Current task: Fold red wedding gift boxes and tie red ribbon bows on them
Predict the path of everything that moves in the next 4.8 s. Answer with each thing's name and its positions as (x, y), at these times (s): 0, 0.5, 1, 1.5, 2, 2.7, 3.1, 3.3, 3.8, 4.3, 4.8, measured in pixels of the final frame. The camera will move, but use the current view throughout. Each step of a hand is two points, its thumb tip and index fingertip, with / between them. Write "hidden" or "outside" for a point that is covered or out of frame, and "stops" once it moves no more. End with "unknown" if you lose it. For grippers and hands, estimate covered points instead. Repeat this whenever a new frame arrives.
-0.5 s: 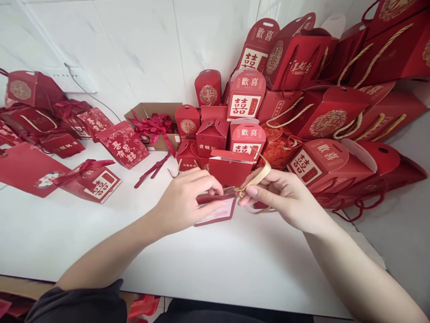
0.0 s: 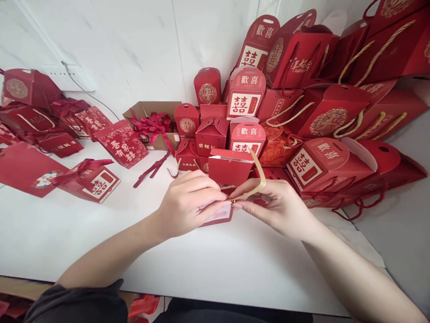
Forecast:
red gift box with pink couple picture: (218, 210) (217, 203) (214, 201) (209, 193) (209, 195) (208, 197) (209, 196) (211, 208) (214, 202) (213, 200) (212, 204)
gold handle strap: (259, 179) (273, 204) (261, 203) (274, 218) (260, 233) (236, 243) (240, 242) (255, 236) (246, 246) (257, 222) (251, 282)
left hand: (225, 202)/(224, 202) (230, 215)/(230, 208) (233, 231)/(225, 221) (230, 210)/(239, 199) (228, 207)/(240, 197) (222, 208)/(237, 201) (222, 208)/(240, 202) (218, 208)/(238, 204) (233, 241)/(227, 242) (226, 225)/(234, 230) (226, 233)/(228, 234)
right hand: (237, 206)/(233, 201) (242, 212)/(236, 211) (240, 220)/(233, 221) (241, 209)/(235, 207) (243, 210)/(238, 208) (242, 210)/(239, 215) (242, 210)/(236, 209) (247, 213)/(238, 213) (237, 234)/(236, 227) (240, 235)/(240, 238) (237, 238)/(235, 237)

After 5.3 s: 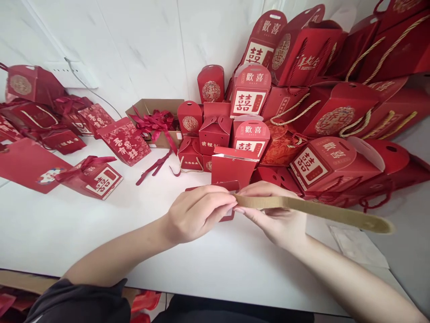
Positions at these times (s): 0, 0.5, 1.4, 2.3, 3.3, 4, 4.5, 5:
gold handle strap: (312, 208) (263, 228) (225, 279) (231, 291) (211, 268) (211, 231) (214, 232) (216, 234)
left hand: (229, 203)/(233, 202) (226, 200)/(229, 202) (204, 191)/(202, 186) (203, 223)/(215, 228) (215, 195)/(217, 184) (219, 191)/(204, 203) (218, 194)/(207, 204) (217, 194)/(207, 205)
right hand: (236, 210)/(241, 202) (235, 208)/(238, 204) (236, 242)/(233, 241) (238, 263)/(252, 279) (232, 230)/(238, 243) (228, 197)/(228, 200) (228, 195)/(227, 198) (228, 195)/(225, 197)

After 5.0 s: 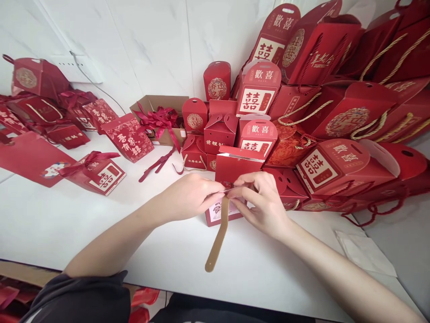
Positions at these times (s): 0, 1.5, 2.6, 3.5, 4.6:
red gift box with pink couple picture: (223, 208) (228, 223) (235, 225) (234, 226) (231, 219)
gold handle strap: (220, 234) (239, 178) (236, 200) (229, 206) (237, 185)
left hand: (222, 194)/(212, 205) (229, 210)/(228, 213) (231, 216)/(229, 215) (228, 214)/(219, 209) (231, 201)/(231, 205)
right hand: (233, 195)/(230, 197) (253, 211)/(226, 197) (239, 201)/(241, 210) (242, 209)/(234, 213) (240, 201)/(242, 204)

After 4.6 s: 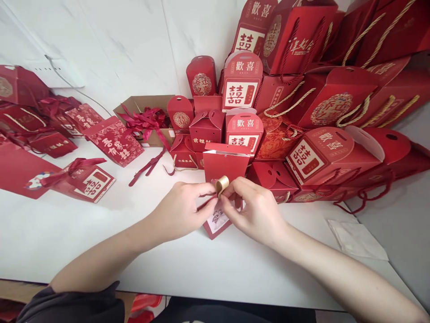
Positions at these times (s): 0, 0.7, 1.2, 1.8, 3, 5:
red gift box with pink couple picture: (218, 219) (218, 209) (218, 211) (217, 211) (219, 208) outside
gold handle strap: (222, 184) (221, 180) (221, 184) (220, 185) (220, 178) outside
left hand: (217, 200)/(217, 205) (216, 191)/(218, 196) (216, 196)/(221, 198) (220, 201)/(224, 198) (217, 189)/(211, 195) (40, 163)/outside
right hand: (227, 199)/(228, 203) (225, 194)/(228, 189) (221, 199)/(229, 190) (227, 197)/(229, 195) (223, 191)/(227, 193) (202, 215)/(205, 224)

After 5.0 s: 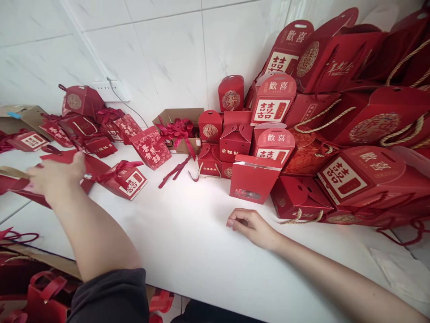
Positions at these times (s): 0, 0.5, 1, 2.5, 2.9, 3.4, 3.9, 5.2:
red gift box with pink couple picture: (44, 191) (46, 192) (52, 193) stops
red handle strap: (194, 178) (194, 178) (194, 178) (207, 188) (234, 202) (227, 212) (229, 224) (216, 227)
double-happiness box with ribbon bow: (124, 180) (110, 184) (87, 189) stops
wide red box with cartoon print: (87, 164) hidden hidden (107, 158) stops
right hand: (230, 220)/(231, 230) (230, 220)/(231, 228) (229, 221)/(231, 229) (234, 213)/(231, 206) (240, 206)/(240, 206) (254, 208)/(252, 208) (252, 211)/(253, 211) (237, 221)/(230, 217)

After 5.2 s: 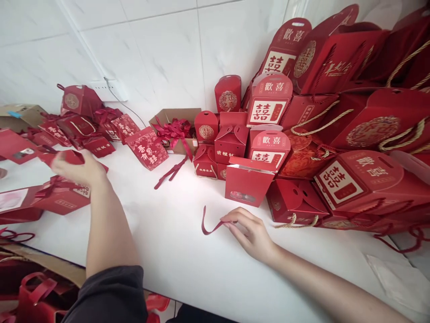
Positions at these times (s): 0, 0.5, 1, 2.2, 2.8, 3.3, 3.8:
red handle strap: (210, 231) (212, 225) (218, 246) (241, 195) (274, 222) (261, 200) (247, 202)
red floral gift box: (148, 148) (181, 169) (222, 196) (238, 210) (242, 205) (244, 208) (242, 210)
right hand: (230, 225)/(222, 222) (229, 221)/(222, 220) (234, 232)/(227, 230) (247, 209)/(250, 207) (254, 233)/(257, 230) (248, 216)/(251, 209) (248, 212)/(253, 209)

